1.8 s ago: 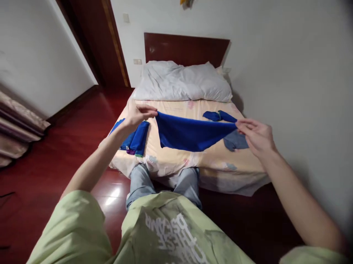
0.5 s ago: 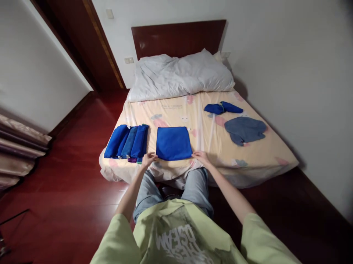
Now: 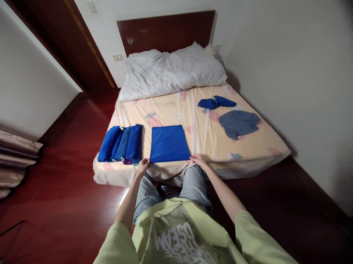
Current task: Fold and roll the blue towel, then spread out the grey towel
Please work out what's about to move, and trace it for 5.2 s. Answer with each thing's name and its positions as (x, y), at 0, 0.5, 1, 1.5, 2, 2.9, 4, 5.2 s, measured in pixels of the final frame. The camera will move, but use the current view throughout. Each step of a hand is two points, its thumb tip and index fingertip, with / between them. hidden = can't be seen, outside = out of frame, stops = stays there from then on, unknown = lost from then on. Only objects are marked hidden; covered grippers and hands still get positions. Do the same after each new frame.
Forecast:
left hand: (151, 159)/(150, 161) (151, 155)/(151, 154) (154, 133)/(153, 133) (155, 125)/(155, 126) (165, 130)/(164, 127) (160, 164)/(163, 158) (154, 153)/(154, 154) (155, 153)/(155, 154)
right hand: (188, 157)/(190, 157) (187, 150)/(185, 146) (179, 131)/(179, 129) (182, 125)/(181, 125) (175, 129)/(175, 126) (185, 156)/(181, 151) (190, 149)/(190, 151) (188, 148)/(190, 151)

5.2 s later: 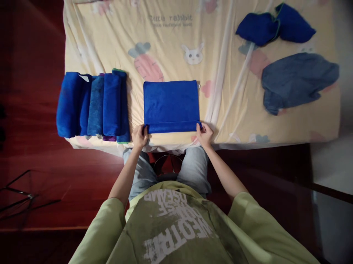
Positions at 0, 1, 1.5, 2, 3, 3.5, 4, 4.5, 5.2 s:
blue square towel: (172, 107) (171, 107) (171, 107) (171, 107) (171, 112) (171, 112) (170, 113) (171, 112) (171, 117)
left hand: (146, 127)/(147, 127) (146, 129)/(150, 126) (151, 134)/(153, 124) (146, 132)/(150, 124) (143, 126)/(141, 122) (143, 126)/(145, 124) (144, 127)/(145, 125) (150, 133)/(150, 123) (142, 126)/(141, 122)
right hand: (198, 124)/(198, 125) (198, 126)/(193, 126) (197, 130)/(193, 124) (198, 130)/(195, 121) (198, 124)/(197, 125) (198, 124)/(198, 123) (198, 125)/(198, 122) (197, 132)/(194, 125) (199, 126)/(198, 124)

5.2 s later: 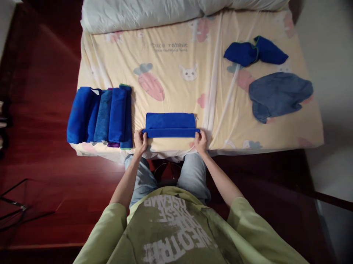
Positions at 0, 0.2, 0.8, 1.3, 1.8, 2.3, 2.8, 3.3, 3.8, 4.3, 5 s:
left hand: (145, 133)/(143, 129) (145, 133)/(142, 129) (146, 133)/(142, 129) (146, 133)/(143, 129) (147, 134)/(145, 131) (146, 133)/(145, 130) (147, 134)/(148, 130) (147, 138)/(150, 129) (146, 137)/(147, 132) (147, 129)/(146, 124) (149, 133)/(153, 128)
right hand: (197, 133)/(196, 131) (196, 133)/(195, 133) (196, 132)/(195, 133) (195, 132)/(196, 130) (196, 133)/(193, 132) (196, 133)/(191, 130) (196, 133)/(191, 130) (196, 136)/(191, 129) (197, 136)/(195, 132) (195, 130)/(197, 124) (195, 130)/(190, 126)

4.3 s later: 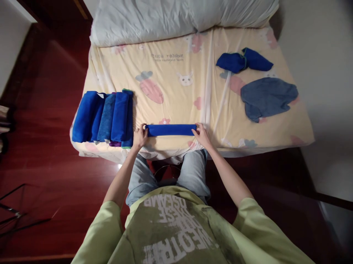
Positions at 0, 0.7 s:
left hand: (147, 129)/(146, 124) (149, 132)/(153, 128)

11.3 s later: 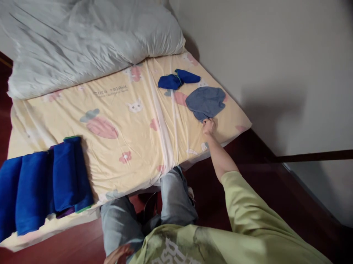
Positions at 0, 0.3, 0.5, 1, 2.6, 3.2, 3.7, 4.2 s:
grey towel: (205, 103) (203, 110) (188, 136) (173, 170) outside outside (80, 243) outside
right hand: (204, 123)/(202, 122) (183, 131)/(179, 130) (150, 166)/(147, 164) (137, 237)/(126, 235) (204, 251)/(211, 256) (221, 205)/(227, 206) (215, 218)/(223, 222) (253, 205)/(248, 184)

